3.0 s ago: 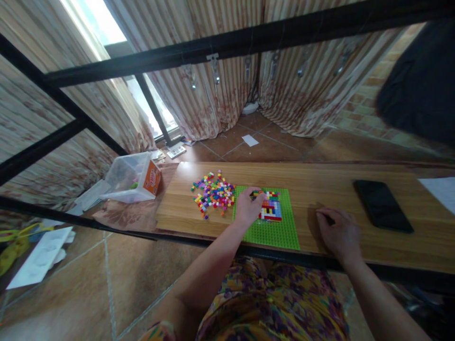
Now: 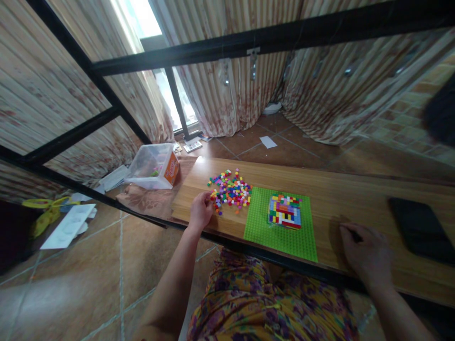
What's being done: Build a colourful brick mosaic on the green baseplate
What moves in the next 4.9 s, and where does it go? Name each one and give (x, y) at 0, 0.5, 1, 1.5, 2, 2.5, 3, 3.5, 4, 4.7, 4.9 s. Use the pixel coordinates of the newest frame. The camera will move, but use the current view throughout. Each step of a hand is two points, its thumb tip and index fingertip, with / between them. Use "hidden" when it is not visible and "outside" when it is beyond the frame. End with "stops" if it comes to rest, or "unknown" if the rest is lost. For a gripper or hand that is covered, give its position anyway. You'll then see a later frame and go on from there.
small purple brick: hidden hidden hidden (238, 204) (273, 202) (275, 202) hidden hidden hidden hidden hidden
left hand: (211, 201)/(214, 196) (219, 207)/(219, 204) (217, 203)/(218, 201) (239, 206)/(243, 205) (271, 205)/(279, 206) (275, 203)/(281, 201) (271, 202)/(274, 196) (274, 199)/(272, 193) (274, 197)/(273, 194) (276, 205)/(271, 199) (275, 206)/(272, 203)

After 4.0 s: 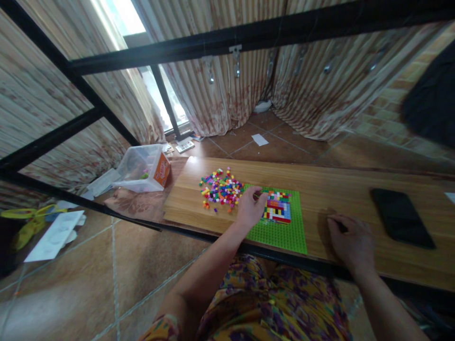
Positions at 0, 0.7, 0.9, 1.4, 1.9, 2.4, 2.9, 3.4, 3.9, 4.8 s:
left hand: (265, 194)/(263, 191) (267, 202)/(262, 196) (266, 203)/(263, 200) (265, 205)/(268, 204) (268, 207)/(271, 206) (267, 202)/(271, 203) (268, 201)/(270, 198) (264, 201)/(266, 194) (265, 200)/(265, 192) (265, 199)/(266, 191)

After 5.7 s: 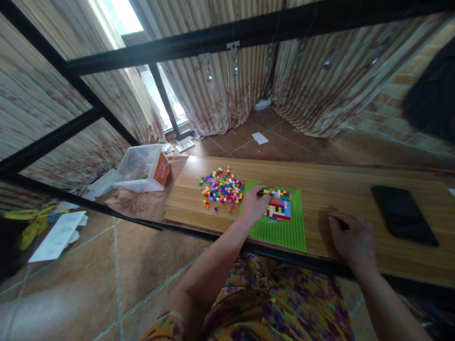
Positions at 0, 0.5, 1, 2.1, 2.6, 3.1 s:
left hand: (267, 196)/(270, 190) (268, 195)/(272, 193) (237, 201)/(239, 194) (233, 198)/(237, 197) (265, 195)/(272, 198) (268, 193)/(273, 197)

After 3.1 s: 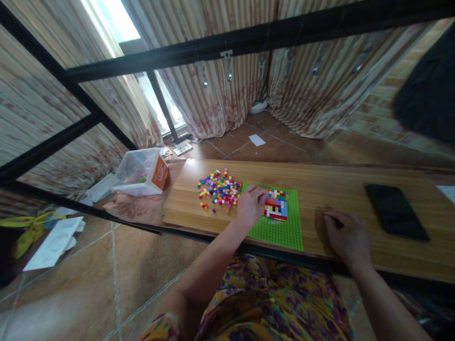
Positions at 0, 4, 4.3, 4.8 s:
small yellow brick: hidden hidden (199, 184) (256, 193)
left hand: (265, 194)/(270, 198) (200, 188)/(202, 186) (198, 188)/(202, 186) (253, 196)/(258, 195)

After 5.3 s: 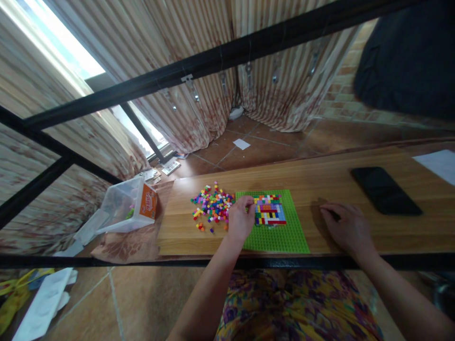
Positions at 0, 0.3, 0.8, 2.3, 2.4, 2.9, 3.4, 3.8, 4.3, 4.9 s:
left hand: (252, 205)/(255, 204) (250, 206)/(254, 203) (254, 196)/(257, 198) (195, 216)/(194, 211) (198, 215)/(198, 212) (197, 215)/(198, 215) (210, 219)/(214, 215) (216, 217)/(220, 220) (221, 202)/(220, 199) (218, 201)/(220, 194)

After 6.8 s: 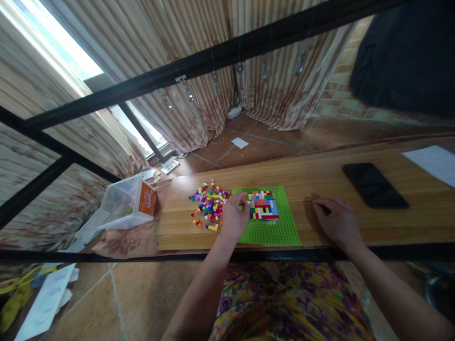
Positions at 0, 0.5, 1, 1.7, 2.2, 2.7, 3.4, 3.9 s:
left hand: (244, 204)/(249, 196) (247, 203)/(247, 188) (246, 205)/(248, 195) (249, 207)/(251, 207) (248, 203)/(250, 202) (248, 204)/(250, 202) (251, 195)/(253, 192) (252, 195)/(254, 194)

